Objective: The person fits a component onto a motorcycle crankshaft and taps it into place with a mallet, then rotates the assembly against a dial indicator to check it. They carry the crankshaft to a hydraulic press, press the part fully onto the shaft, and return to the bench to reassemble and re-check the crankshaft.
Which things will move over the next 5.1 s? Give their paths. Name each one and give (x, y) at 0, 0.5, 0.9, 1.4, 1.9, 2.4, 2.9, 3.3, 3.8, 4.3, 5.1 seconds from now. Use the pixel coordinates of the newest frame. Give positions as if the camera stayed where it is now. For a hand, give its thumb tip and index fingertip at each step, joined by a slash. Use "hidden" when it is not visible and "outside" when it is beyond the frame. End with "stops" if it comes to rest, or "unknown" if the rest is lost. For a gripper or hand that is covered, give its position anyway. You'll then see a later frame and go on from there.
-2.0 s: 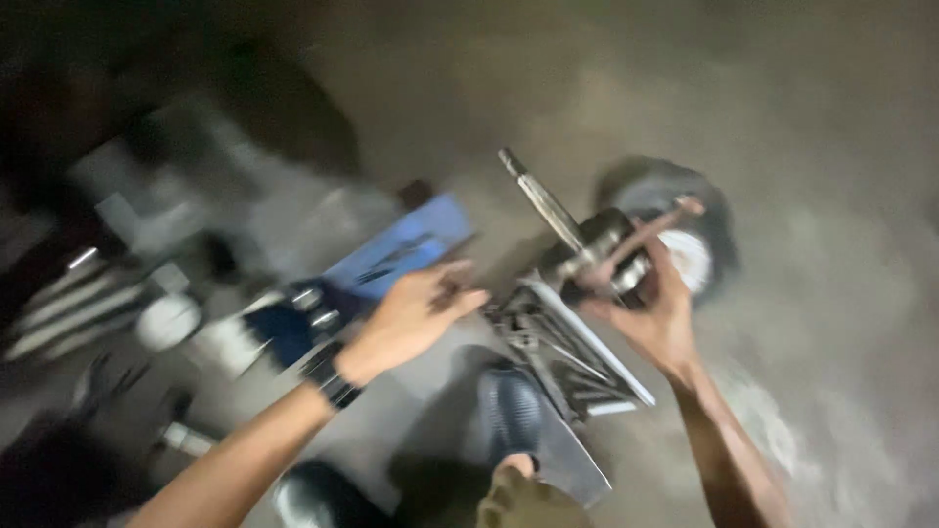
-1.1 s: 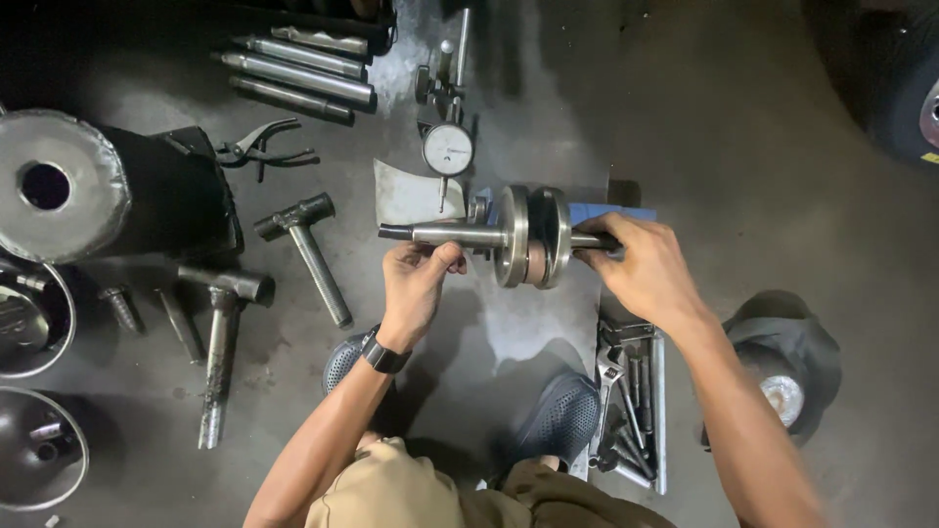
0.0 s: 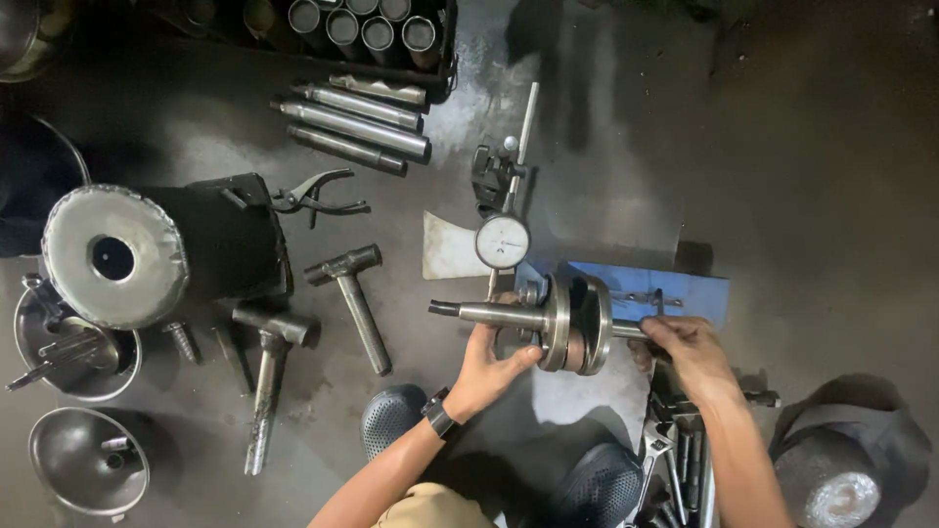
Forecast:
left hand: (538, 355)/(514, 299) (538, 358)/(515, 299) (537, 356)/(513, 300) (536, 356)/(513, 298) (460, 254)/(444, 216) (487, 194)/(474, 116) stops
right hand: (647, 325)/(637, 339) (640, 348)/(639, 323) (654, 321)/(647, 328) (643, 345)/(638, 308) (643, 331)/(638, 333) (671, 326)/(645, 307) (651, 341)/(644, 327) (664, 321)/(647, 331) (644, 349)/(637, 318) (644, 336)/(637, 337) (661, 321)/(644, 326)

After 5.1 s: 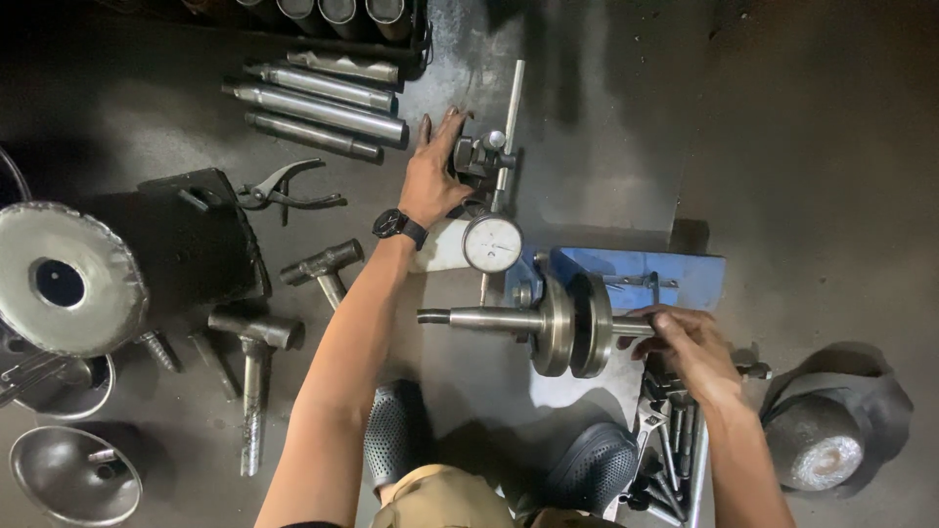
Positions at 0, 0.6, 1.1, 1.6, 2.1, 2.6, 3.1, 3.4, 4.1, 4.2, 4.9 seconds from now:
left hand: (471, 188)/(462, 109) (468, 187)/(463, 110) (471, 190)/(461, 109) (466, 187)/(459, 111) (473, 190)/(461, 107) (469, 186)/(461, 105) (480, 326)/(480, 291) (526, 356)/(513, 284) (540, 350)/(519, 288) (538, 350)/(520, 288) (495, 315)/(495, 308)
right hand: (656, 315)/(639, 319) (639, 339)/(633, 323) (646, 321)/(629, 321) (641, 333)/(638, 328) (655, 317)/(630, 316) (641, 326)/(636, 321) (636, 339)/(638, 313) (637, 346)/(641, 313) (644, 339)/(640, 316) (644, 341)/(643, 308) (597, 273)/(609, 248)

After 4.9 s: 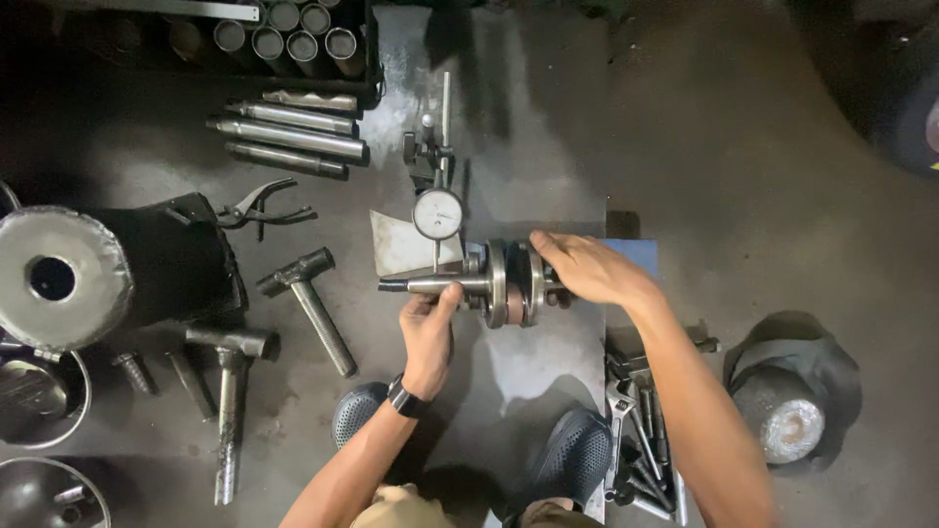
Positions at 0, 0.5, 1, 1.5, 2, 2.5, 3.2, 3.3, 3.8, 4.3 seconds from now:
steel motorcycle crankshaft with connecting rod: (514, 283) (712, 365) (741, 324) (161, 425) (110, 382) (117, 381) (107, 384) (112, 381) (213, 362) (512, 423)
small steel-handled hammer: (308, 301) (308, 301) (308, 301) (308, 301) (342, 288) (9, 398) (104, 306) (188, 260) (324, 283) (324, 283)
left hand: (453, 292)/(454, 289) (829, 476)/(875, 313) (677, 342)/(646, 411) (117, 461)/(159, 444) (68, 409)/(108, 398) (72, 405)/(117, 396) (64, 410)/(108, 394) (72, 405)/(114, 391) (163, 379)/(227, 382) (333, 426)/(330, 339)
right hand: (536, 235)/(549, 219) (745, 363)/(725, 290) (618, 328)/(660, 264) (313, 368)/(301, 320) (335, 291)/(334, 256) (14, 433)/outside (75, 377)/(55, 329) (162, 328)/(166, 278) (235, 330)/(225, 265) (524, 497)/(532, 446)

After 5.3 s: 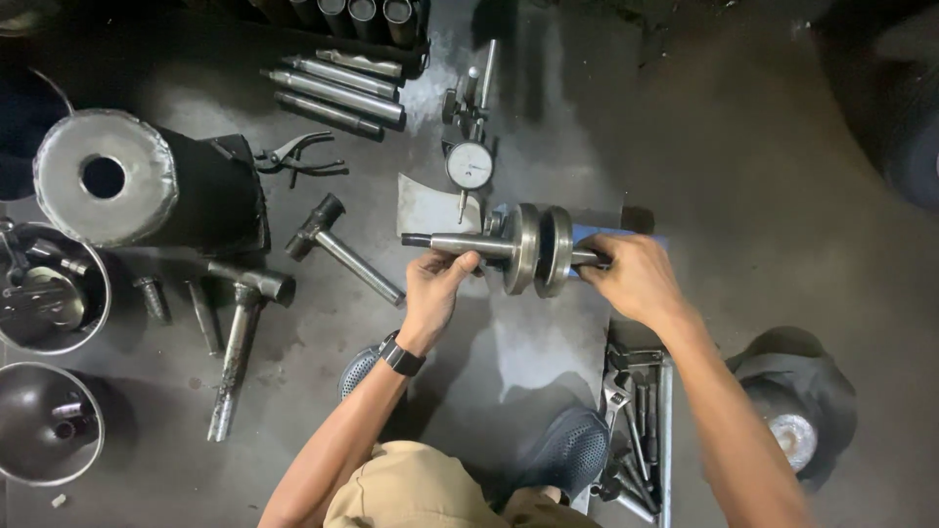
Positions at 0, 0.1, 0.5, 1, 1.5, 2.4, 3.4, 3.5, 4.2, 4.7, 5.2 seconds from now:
steel motorcycle crankshaft with connecting rod: (536, 251) (532, 247) (532, 242) (527, 265) (533, 258) (522, 259) (555, 273) (575, 324) hidden hidden hidden
left hand: (475, 257)/(479, 249) (472, 252)/(475, 250) (470, 251)/(472, 246) (490, 276)/(477, 241) (499, 280)/(480, 240) (482, 280)/(468, 249) (405, 324)/(404, 306) (424, 344)/(418, 301) unknown
right hand: (584, 273)/(583, 246) (577, 267)/(577, 242) (577, 261)/(573, 235) (598, 267)/(597, 277) (588, 278)/(588, 262) (580, 262)/(578, 222) (563, 253)/(559, 242) (597, 281)/(597, 261) unknown

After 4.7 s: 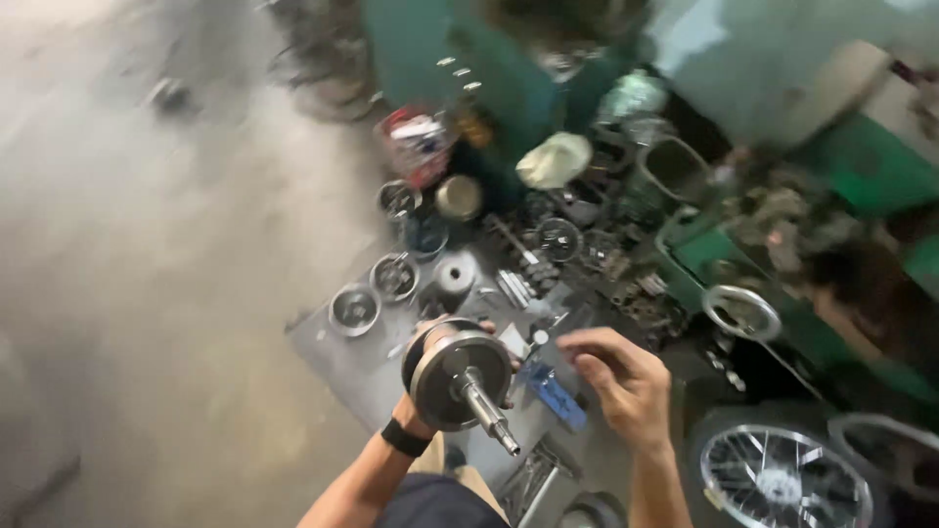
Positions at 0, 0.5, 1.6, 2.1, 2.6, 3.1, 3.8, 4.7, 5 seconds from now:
steel motorcycle crankshaft with connecting rod: (458, 375) (318, 527) outside outside outside outside outside hidden hidden
left hand: (437, 322)/(492, 323) (337, 490)/(331, 461) outside/(5, 80) outside outside outside outside outside outside
right hand: (578, 357)/(570, 342) outside/(282, 480) outside/(28, 67) outside outside outside outside outside outside

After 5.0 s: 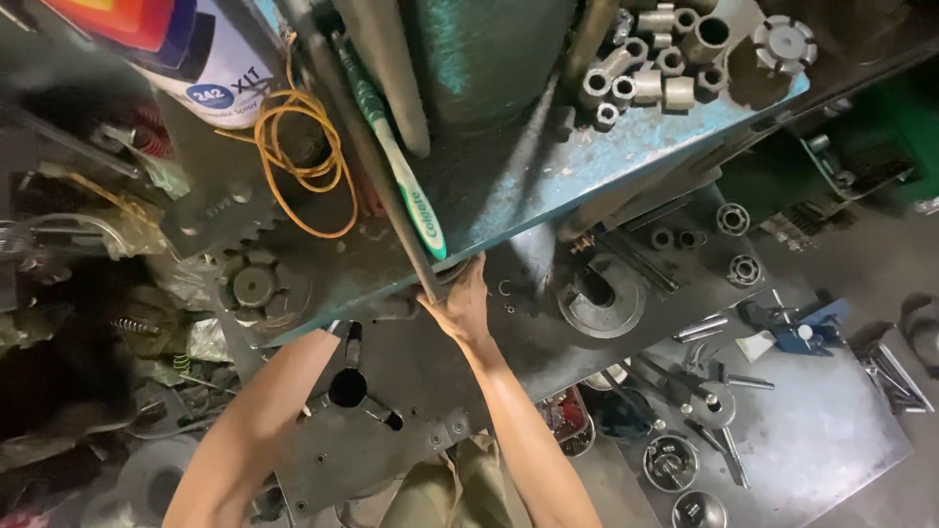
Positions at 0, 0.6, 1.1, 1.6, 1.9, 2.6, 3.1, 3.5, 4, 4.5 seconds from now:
left hand: (336, 239)/(366, 231) (337, 242)/(363, 236) (338, 245)/(360, 240) (335, 239)/(358, 235) (325, 254)/(347, 250) (307, 280)/(327, 275) (340, 240)/(358, 237) (289, 329)/(309, 321) outside outside
right hand: (417, 293)/(466, 246) (414, 295)/(473, 240) (434, 285)/(474, 252) (420, 304)/(476, 269) (431, 288)/(480, 258) (437, 263)/(485, 234) (487, 246)/(473, 238) (544, 391)/(528, 376) outside outside

